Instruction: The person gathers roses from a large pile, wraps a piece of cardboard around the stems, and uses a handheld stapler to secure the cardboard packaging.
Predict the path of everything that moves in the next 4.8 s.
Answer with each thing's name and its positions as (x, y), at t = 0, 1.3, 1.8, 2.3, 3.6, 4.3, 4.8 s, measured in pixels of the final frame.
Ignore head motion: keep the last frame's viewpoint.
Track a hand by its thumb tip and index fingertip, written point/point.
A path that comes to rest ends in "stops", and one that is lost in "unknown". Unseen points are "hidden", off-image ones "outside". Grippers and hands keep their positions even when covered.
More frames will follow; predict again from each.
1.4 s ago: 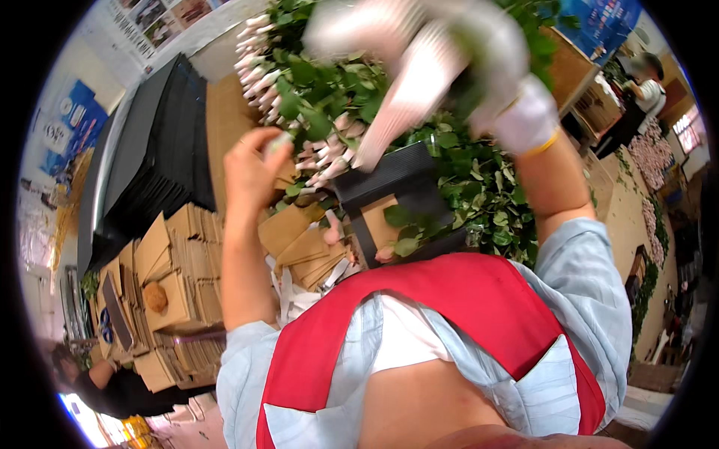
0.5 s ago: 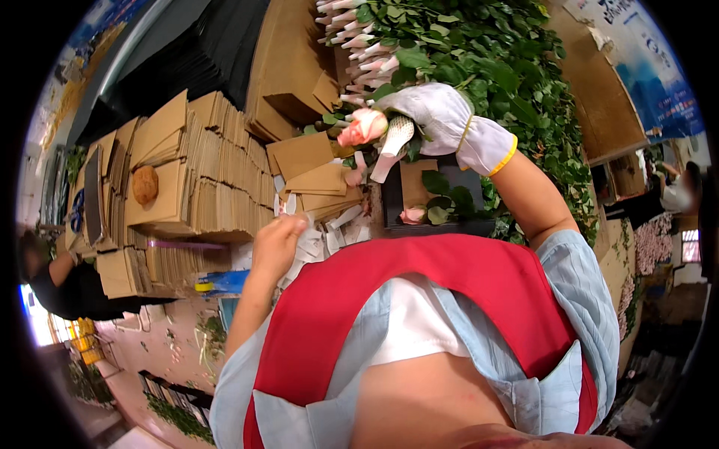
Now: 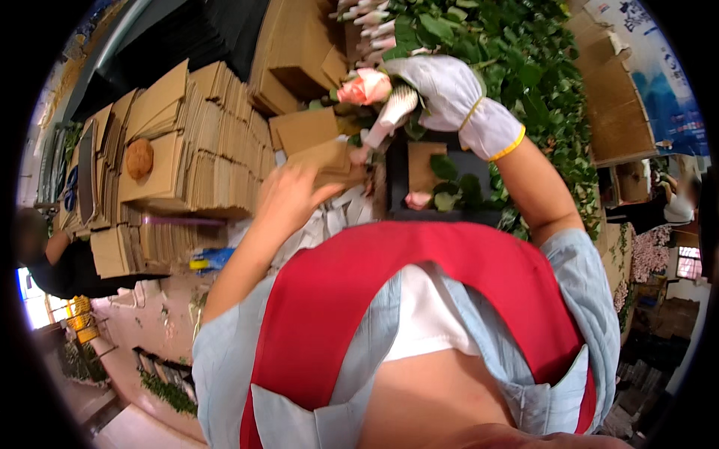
bunch of pink roses: (384, 95) hidden (433, 190) (431, 183) (433, 168) (418, 175) (423, 181)
left hand: (337, 181)/(319, 172) (408, 207)/(419, 187) (417, 216)/(425, 201) (418, 213)/(422, 188) (410, 185)/(416, 160) (417, 188)/(421, 165) (421, 189)/(419, 166)
right hand: (407, 104)/(389, 75) (628, 138)/(641, 107) (442, 193)/(440, 174) (453, 192)/(435, 161) (453, 147)/(460, 117) (437, 154)/(446, 141) (447, 170)/(438, 146)

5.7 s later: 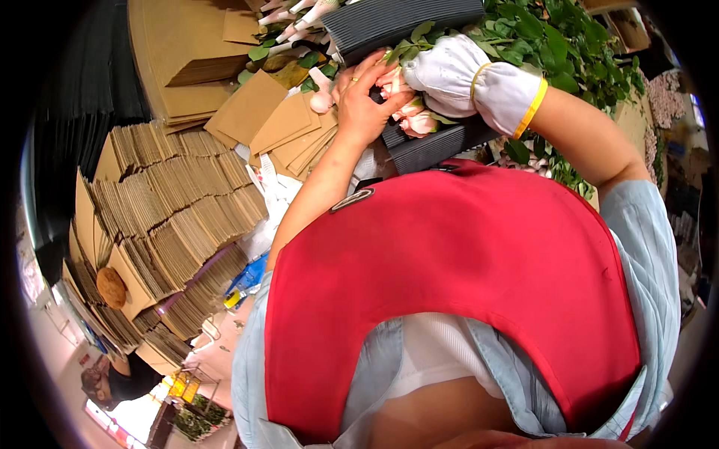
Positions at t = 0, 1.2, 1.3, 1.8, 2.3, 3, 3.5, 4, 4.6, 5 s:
bunch of pink roses: (404, 99) (396, 85) (394, 82) (391, 84) (414, 113) (396, 82) (385, 103) hidden hidden hidden
small brown cardboard piece: (247, 107) (247, 107) (247, 107) (247, 107) (240, 113) (507, 116) (417, 89) (396, 75) hidden hidden
black corrugated wrapper: (410, 67) (410, 67) (410, 67) (410, 67) (410, 67) (410, 67) (410, 67) (410, 67) (439, 72) (438, 73)
left hand: (406, 97)/(394, 65) (420, 119)/(403, 87) (421, 121)/(403, 87) (419, 118)/(401, 85) (426, 111)/(408, 84) (412, 112)/(395, 78) (356, 121)/(347, 98) (411, 133)/(413, 77) (383, 122)/(392, 74) (353, 121)/(377, 106)
right hand: (433, 87)/(434, 79) (423, 75)/(428, 66) (409, 60)/(415, 48) (424, 64)/(422, 52) (247, 84)/(247, 81) (510, 104)/(482, 90) (420, 99)/(428, 99) (437, 103)/(443, 88) (446, 136)/(434, 120) (411, 117)/(404, 92)

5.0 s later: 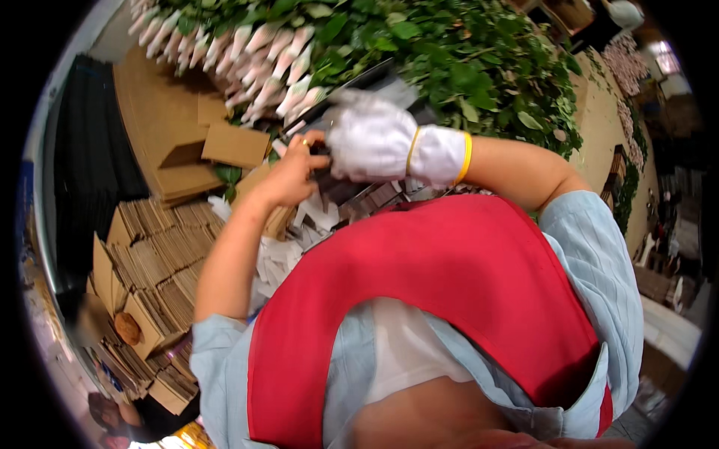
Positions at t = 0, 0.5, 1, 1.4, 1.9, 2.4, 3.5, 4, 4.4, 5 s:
black corrugated wrapper: (365, 123) (359, 138) (362, 120) (343, 144) (344, 139) (351, 139) (342, 146) (339, 148) (351, 143) (371, 126)
grey metal plier stapler: hidden hidden hidden (300, 226) (295, 227) (321, 199) (343, 212) (317, 181) (301, 162) (321, 115)
left hand: (310, 181)/(328, 164) (359, 150)/(340, 119) (334, 137)/(324, 121) (323, 222)/(301, 227) (309, 251)/(302, 221) (320, 231)/(315, 184) (340, 228)/(325, 206) (282, 202)/(284, 178) (289, 187)/(292, 164) (350, 112)/(330, 96)
right hand: (350, 169)/(339, 149) (365, 130)/(357, 106) (335, 168)/(296, 130) (324, 148)/(320, 131) (324, 148)/(321, 132) (328, 145)/(321, 133) (330, 123)/(321, 124) (335, 128)/(323, 128) (335, 133)/(324, 133) (385, 53)/(379, 15)

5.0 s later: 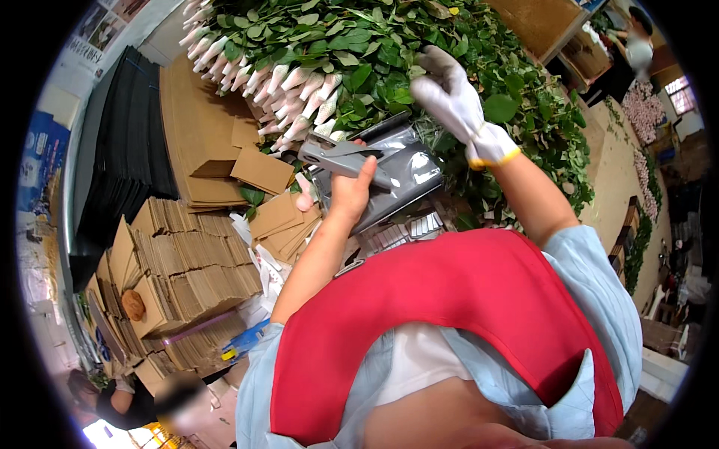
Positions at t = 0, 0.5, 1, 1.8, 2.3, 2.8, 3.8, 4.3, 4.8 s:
grey metal plier stapler: (340, 159) (449, 145) (441, 142) (386, 234) (489, 195) (517, 213) (506, 216) (484, 210) (492, 226)
strip of staples: hidden hidden hidden hidden hidden hidden (348, 243) (422, 261) (434, 280)
left hand: (365, 159)/(351, 143) (387, 173)/(397, 151) (389, 169)/(393, 147) (281, 209)/(235, 145) (429, 258)/(391, 211) (393, 263)/(389, 256) (349, 246)/(340, 240) (421, 265)/(422, 253) (423, 282)/(433, 270)
right hand: (398, 109)/(397, 72) (481, 146)/(456, 131) (463, 152)/(462, 134) (420, 243)/(397, 229) (474, 236)/(447, 209) (556, 178)/(518, 169) (533, 198)/(493, 188) (534, 160)/(481, 156) (560, 181)/(501, 178)

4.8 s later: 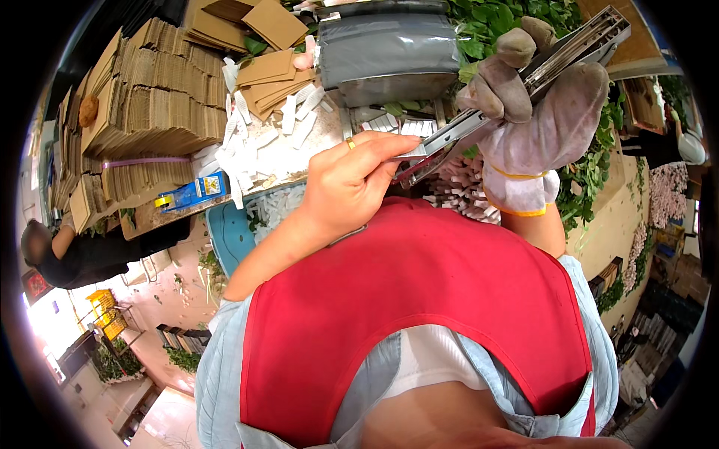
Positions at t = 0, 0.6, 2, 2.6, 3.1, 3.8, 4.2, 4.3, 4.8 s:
grey metal plier stapler: (511, 95) (512, 96) (503, 80) (505, 87) (523, 119) (516, 110) (526, 103) (529, 107) (534, 102)
strip of staples: hidden hidden hidden hidden hidden (393, 143) (452, 131) (454, 135) (451, 139)
left hand: (394, 153)/(413, 138) (318, 146)/(320, 124) (393, 135)/(406, 126) (378, 162)/(412, 145) (406, 172)/(421, 148) (394, 162)/(399, 123) (437, 134)/(449, 126) (437, 136)/(450, 128) (425, 144)/(439, 137)
right hand: (607, 86)/(539, 33) (604, 85)/(547, 29) (583, 76)/(503, 15) (586, 75)/(517, 28) (607, 106)/(562, 62) (593, 99)/(541, 51) (595, 88)/(539, 44) (596, 94)/(538, 43) (598, 102)/(537, 51)

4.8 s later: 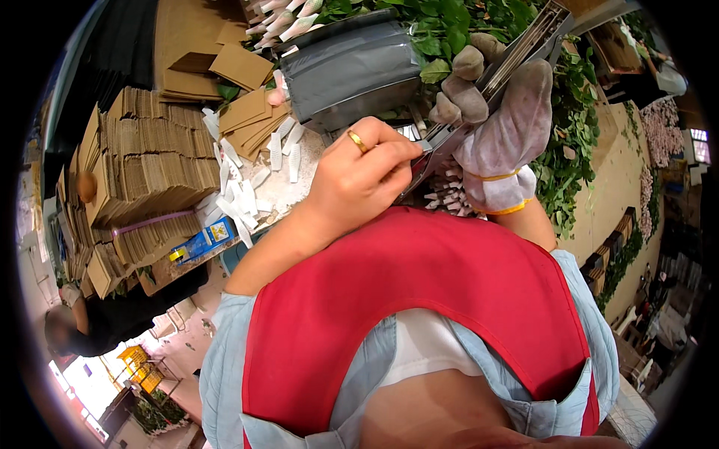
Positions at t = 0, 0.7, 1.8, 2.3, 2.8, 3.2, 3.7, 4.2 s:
grey metal plier stapler: (492, 90) (496, 126) (503, 127) (503, 125) (503, 119) (497, 112) (494, 108) (554, 129)
strip of staples: hidden hidden hidden hidden (337, 154) (343, 151) (399, 141) (444, 159)
left hand: (400, 157)/(410, 149) (344, 162)/(340, 153) (349, 160)/(345, 142) (344, 157)/(339, 140) (339, 166)/(329, 150) (340, 158)/(337, 144) (390, 139)/(405, 113) (426, 158)/(439, 145)
right hand: (557, 70)/(481, 39) (569, 94)/(529, 64) (580, 105)/(534, 73) (582, 105)/(528, 64) (583, 97)/(527, 59) (569, 92)/(517, 52) (581, 88)/(520, 47) (644, 119)/(572, 39)

